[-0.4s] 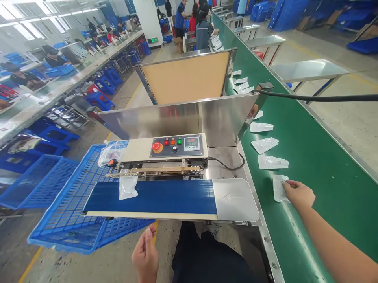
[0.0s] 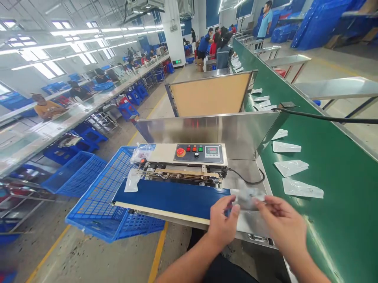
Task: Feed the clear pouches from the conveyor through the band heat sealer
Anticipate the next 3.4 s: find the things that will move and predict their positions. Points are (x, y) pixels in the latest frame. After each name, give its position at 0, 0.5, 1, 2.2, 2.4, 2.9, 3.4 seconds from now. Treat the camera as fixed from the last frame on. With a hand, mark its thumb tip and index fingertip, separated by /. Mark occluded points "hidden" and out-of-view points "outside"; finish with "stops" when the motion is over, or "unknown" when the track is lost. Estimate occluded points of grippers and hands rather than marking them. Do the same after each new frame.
clear plastic pouch: (248, 198) (239, 211) (228, 196) (166, 189) (166, 189) (166, 189) hidden
clear plastic pouch: (302, 189) (302, 189) (302, 189) (316, 205) (317, 206) (299, 233) (227, 194)
left hand: (233, 203)/(234, 198) (231, 203)/(236, 212) (223, 185)/(223, 194) (173, 199)/(174, 196) (193, 199)/(194, 196) (238, 202)/(242, 214) (222, 182)/(222, 191)
right hand: (258, 198)/(264, 198) (245, 211)/(241, 206) (238, 189)/(240, 195) unknown

